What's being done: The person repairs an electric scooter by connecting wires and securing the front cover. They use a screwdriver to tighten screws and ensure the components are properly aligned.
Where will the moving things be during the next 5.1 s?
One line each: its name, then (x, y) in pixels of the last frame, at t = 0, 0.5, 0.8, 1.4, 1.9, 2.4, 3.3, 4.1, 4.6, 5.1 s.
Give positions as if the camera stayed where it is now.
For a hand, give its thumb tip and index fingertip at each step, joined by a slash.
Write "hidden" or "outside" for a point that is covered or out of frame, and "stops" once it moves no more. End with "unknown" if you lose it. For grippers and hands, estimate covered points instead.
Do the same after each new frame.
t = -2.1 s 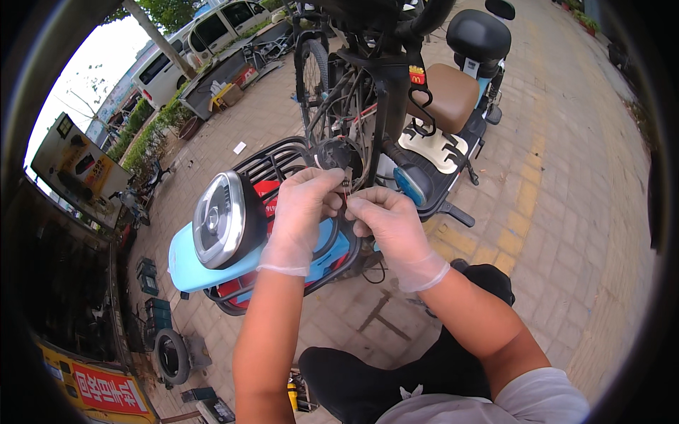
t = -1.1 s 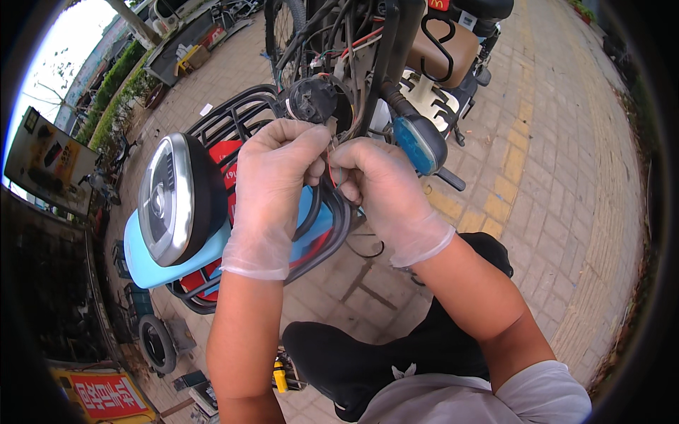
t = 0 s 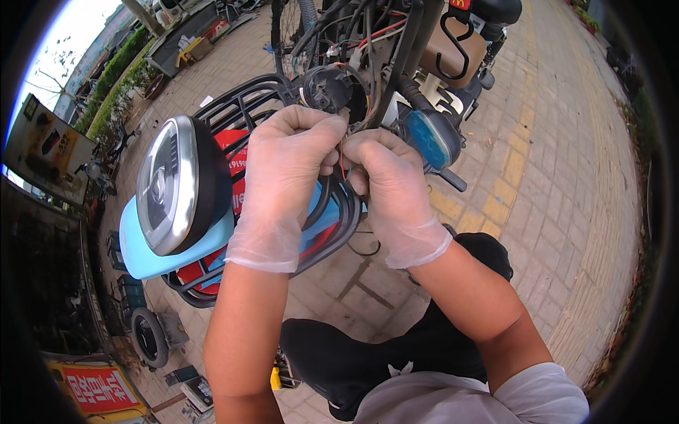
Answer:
right hand: (351, 142)/(345, 148) (352, 141)/(343, 148) (356, 142)/(346, 150) (351, 143)/(343, 149) (352, 143)/(344, 153) (352, 141)/(346, 157) (347, 194)/(354, 164) (354, 136)/(348, 146) (355, 144)/(352, 149) (379, 139)/(372, 127)

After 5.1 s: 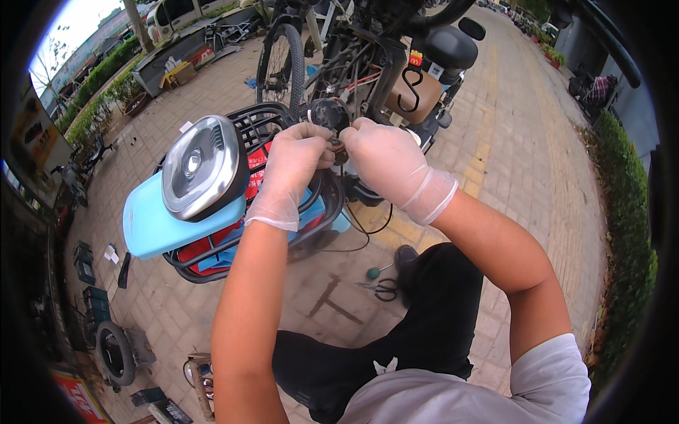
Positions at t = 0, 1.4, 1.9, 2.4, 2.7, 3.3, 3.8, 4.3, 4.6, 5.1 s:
wiring harness with connectors: (336, 142) (317, 148) (315, 145) (312, 144) (311, 142) (300, 136) (301, 126) (298, 131) stops
left hand: (329, 140)/(331, 136) (314, 139)/(307, 138) (310, 142)/(305, 131) (307, 137)/(304, 132) (306, 134)/(302, 130) (291, 151)/(287, 140) (303, 143)/(302, 132) (240, 165)/(228, 143) (267, 138)/(265, 138) (268, 142)/(265, 141)
right hand: (356, 152)/(351, 144) (331, 139)/(323, 136) (324, 136)/(322, 132) (321, 134)/(321, 127) (322, 133)/(319, 124) (323, 135)/(319, 126) (319, 130)/(313, 127) stops

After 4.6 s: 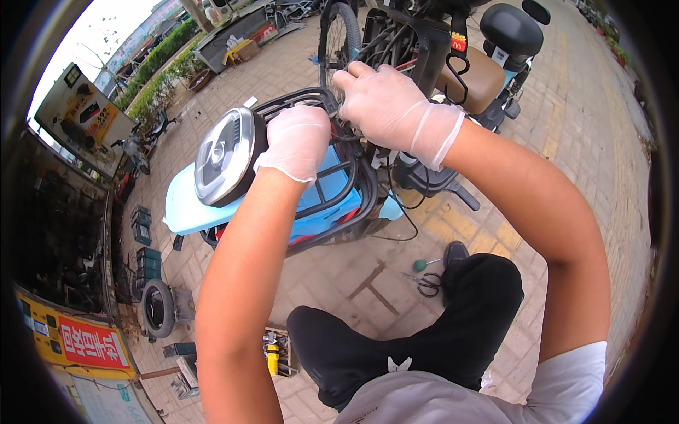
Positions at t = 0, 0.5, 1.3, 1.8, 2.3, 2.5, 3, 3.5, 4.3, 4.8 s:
left hand: (307, 126)/(307, 125) (302, 132)/(302, 130) (320, 131)/(317, 122) (321, 130)/(321, 120) (318, 127)/(319, 122) (317, 131)/(319, 120) (322, 132)/(319, 122) (322, 131)/(313, 129) (321, 134)/(318, 128) (321, 136)/(325, 125)
right hand: (358, 119)/(355, 112) (359, 117)/(354, 115) (359, 119)/(348, 108) (357, 118)/(353, 113) (356, 119)/(351, 113) (355, 119)/(351, 113) (357, 118)/(351, 115) (359, 119)/(348, 116) (360, 119)/(335, 121) (362, 123)/(339, 124)

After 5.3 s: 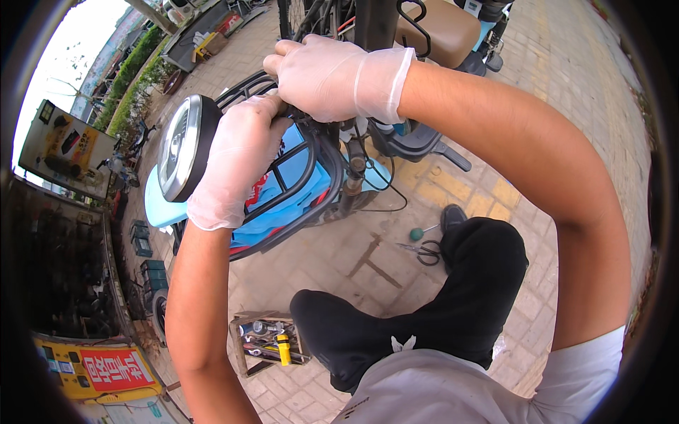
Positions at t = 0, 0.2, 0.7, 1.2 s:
left hand: (285, 121)/(286, 105) (284, 131)/(282, 117) (293, 129)/(290, 116) (296, 132)/(296, 121)
right hand: (315, 99)/(298, 95) (314, 97)/(302, 94) (311, 106)/(298, 105) (313, 109)/(299, 109)

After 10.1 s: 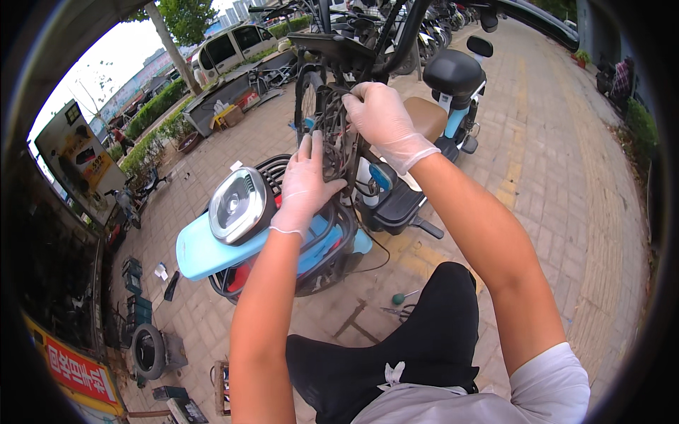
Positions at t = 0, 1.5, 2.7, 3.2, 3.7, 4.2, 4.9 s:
wiring harness with connectors: (338, 148) (338, 136) (329, 138) (323, 162) (318, 163) (313, 155) (320, 158)
left hand: (339, 185)/(315, 132) (347, 147)/(339, 129) (333, 151)/(314, 122) (263, 215)/(217, 167) (285, 212)/(244, 159) (278, 227)/(245, 168) (279, 210)/(216, 185)
right hand: (345, 100)/(351, 107) (360, 146)/(357, 130) (353, 152)/(345, 134) (351, 161)/(338, 136) (328, 159)/(311, 138) (326, 156)/(319, 139) (330, 134)/(319, 128)

